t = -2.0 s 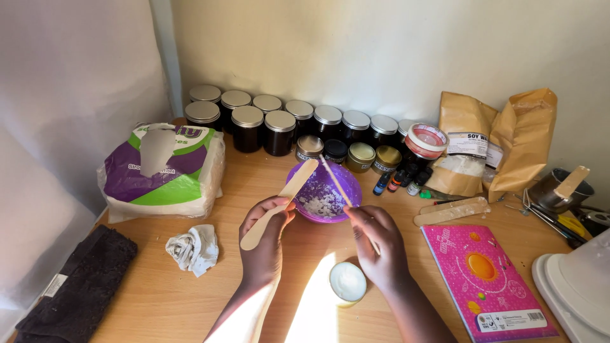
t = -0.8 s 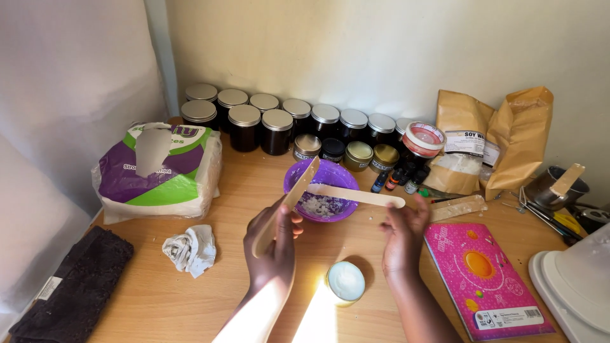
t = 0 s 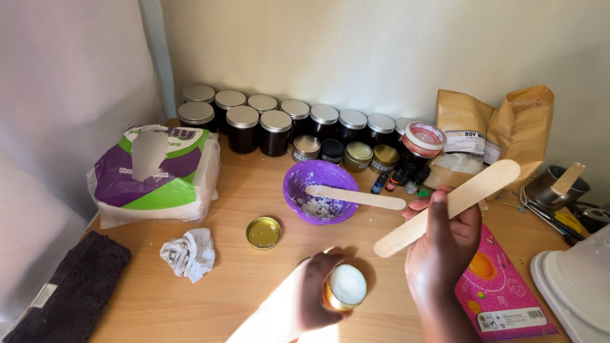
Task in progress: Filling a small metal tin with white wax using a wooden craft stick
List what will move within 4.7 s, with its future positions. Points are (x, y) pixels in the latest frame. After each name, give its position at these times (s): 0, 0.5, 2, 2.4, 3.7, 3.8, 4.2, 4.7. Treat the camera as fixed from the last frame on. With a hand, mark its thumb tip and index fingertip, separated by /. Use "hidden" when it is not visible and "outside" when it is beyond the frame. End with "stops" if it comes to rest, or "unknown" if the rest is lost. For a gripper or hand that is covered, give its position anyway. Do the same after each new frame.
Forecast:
wooden craft stick: (447, 208) (425, 231) hidden (372, 324) (369, 330) stops
small gold tin of white wax: (345, 288) (345, 331) stops
crumpled white tissue: (197, 253) (197, 253) (200, 244) (221, 237) (376, 234) (400, 230) (405, 232) hidden
small stained tissue wad: (173, 253) (173, 253) hidden hidden (187, 255) (184, 241) (171, 246) (171, 246)
left hand: (349, 319)/(350, 251) (324, 306)/(333, 271) (191, 254)/(182, 242) (217, 241)/(214, 236) (190, 256)/(180, 247) (194, 250)/(167, 232) (276, 219)/(292, 206) (252, 221)/(315, 201)
right hand: (440, 195)/(440, 193) (443, 210)/(420, 210) unknown

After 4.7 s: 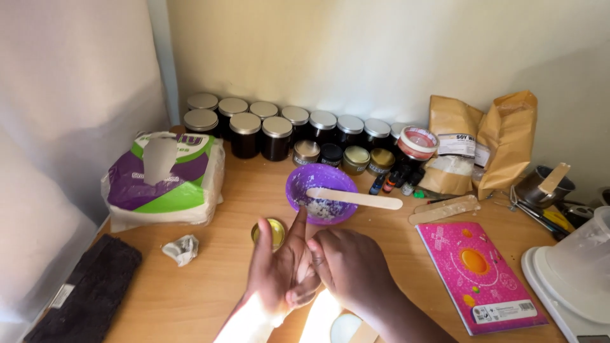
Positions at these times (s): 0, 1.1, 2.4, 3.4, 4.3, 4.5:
crumpled white tissue: hidden (408, 208) hidden (346, 259) (264, 271) (233, 263)
left hand: (258, 225)/(316, 205) (270, 230)/(280, 225) (280, 233)/(290, 232) (273, 233)/(284, 236) (194, 216)/(208, 222) (187, 220)/(199, 227)
right hand: (308, 248)/(318, 256) (417, 212)/(413, 202) (396, 213)/(391, 211) (365, 256)/(345, 264) (273, 282)/(270, 278) (248, 276)/(233, 272)

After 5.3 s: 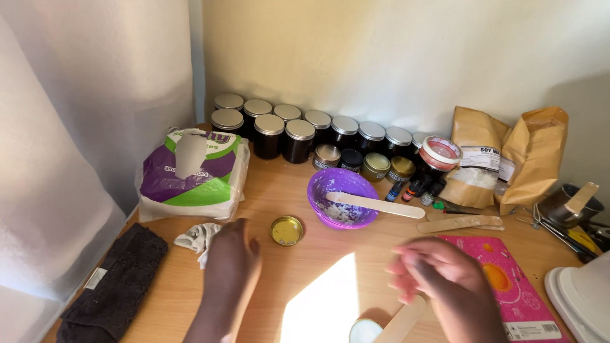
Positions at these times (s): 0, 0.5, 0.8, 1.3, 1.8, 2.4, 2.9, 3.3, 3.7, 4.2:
wooden craft stick: (399, 325) (397, 326) (407, 321) (426, 244) (411, 245) (433, 258) (430, 256) (436, 257) (444, 254) (441, 252)
small gold tin of white wax: (365, 333) (365, 333) (365, 333) (356, 286) (358, 277) (362, 292) (366, 293) stops
left hand: (252, 242)/(252, 227) outside/(369, 312) outside/(370, 327) (372, 318)/(351, 283) (369, 306)/(354, 275) (362, 297)/(370, 275) (367, 327)/(365, 277) (369, 325)/(361, 277) (377, 321)/(377, 266) (373, 321)/(372, 282)
right hand: (410, 260)/(398, 254) (419, 292)/(412, 292) (424, 281)/(420, 273) (478, 207)/(472, 209) (440, 216)/(432, 212) (469, 228)/(456, 224) (465, 226)/(455, 221) (470, 226)/(464, 219) (483, 224)/(477, 218) (498, 228)/(483, 226)

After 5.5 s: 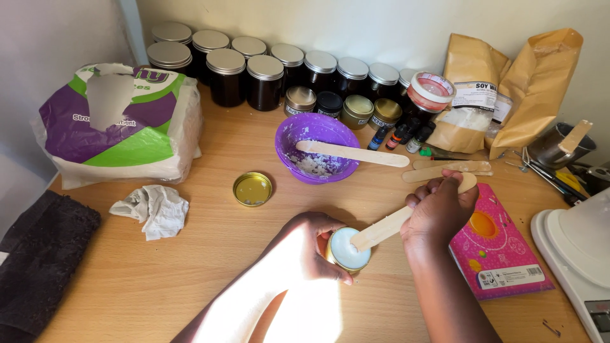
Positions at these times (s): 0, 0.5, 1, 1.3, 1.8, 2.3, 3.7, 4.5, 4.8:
wooden craft stick: (412, 213) (401, 217) (391, 221) (424, 212) (429, 212) (412, 212) (435, 208) (438, 207) (429, 207)
left hand: (353, 286)/(348, 252) (353, 287)/(351, 250) (354, 286)/(356, 245) (353, 286)/(351, 251) (354, 286)/(352, 250) (351, 286)/(354, 246) (347, 278)/(343, 214) (348, 283)/(354, 245) (347, 284)/(358, 244)
right hand: (454, 178)/(448, 177) (437, 182)/(435, 181) (425, 188)/(422, 187) (472, 177)/(464, 179) (481, 180)/(470, 181) (457, 180)/(449, 183) (491, 173)/(479, 177) (496, 177)/(480, 183) (483, 176)/(470, 182)

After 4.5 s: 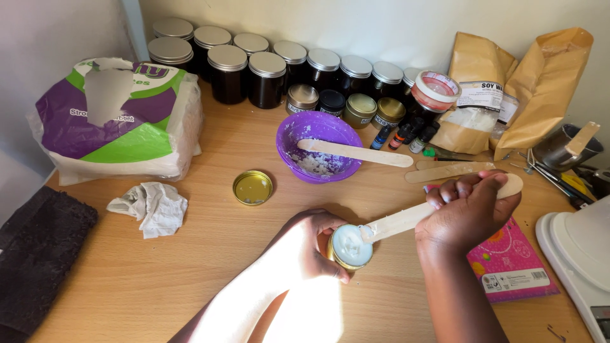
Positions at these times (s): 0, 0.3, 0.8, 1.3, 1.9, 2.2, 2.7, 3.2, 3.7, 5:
wooden craft stick: (441, 208) (432, 208) (412, 206) (418, 208) (437, 211) (427, 210) (409, 211) (447, 212) (440, 213) (408, 211)
small gold tin of white wax: (351, 248) (350, 248) (349, 248) (352, 248) (352, 253) (352, 254) (351, 253) (351, 252) (349, 253) (351, 262)
left hand: (348, 285)/(355, 245) (347, 286)/(359, 244) (347, 286)/(358, 247) (349, 281)/(349, 211) (340, 282)/(361, 242) (340, 283)/(361, 243) (341, 285)/(355, 237) (352, 281)/(347, 233) (350, 287)/(349, 254) (333, 286)/(349, 230)
right hand: (502, 178)/(486, 184) (488, 177)/(475, 183) (459, 175)/(451, 181) (469, 175)/(460, 180) (495, 177)/(480, 185) (481, 178)/(468, 183) (455, 174)/(447, 182) (511, 180)/(492, 187) (504, 181)/(484, 189) (463, 173)/(447, 177)

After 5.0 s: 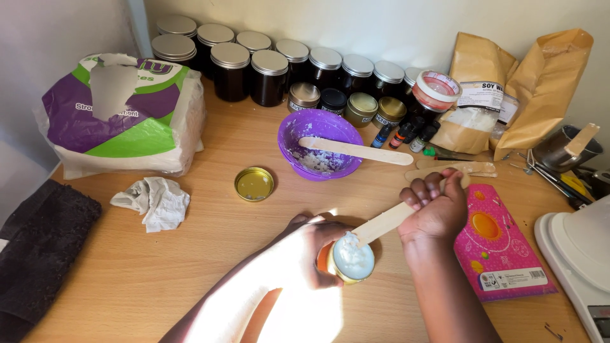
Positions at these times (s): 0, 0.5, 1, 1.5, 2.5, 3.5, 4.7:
wooden craft stick: (408, 210) (427, 208) (431, 207) (444, 206) (435, 208) (409, 203) (434, 205)
left hand: (334, 282)/(350, 227) (340, 282)/(360, 219) (337, 279)/(359, 219) (355, 286)/(350, 210) (350, 289)/(352, 237) (349, 290)/(355, 241) (353, 283)/(354, 208)
right hand: (462, 171)/(447, 176) (486, 171)/(470, 179) (499, 175)/(467, 183) (520, 170)/(490, 179) (502, 179)/(478, 184) (460, 165)/(444, 174) (506, 173)/(478, 179)

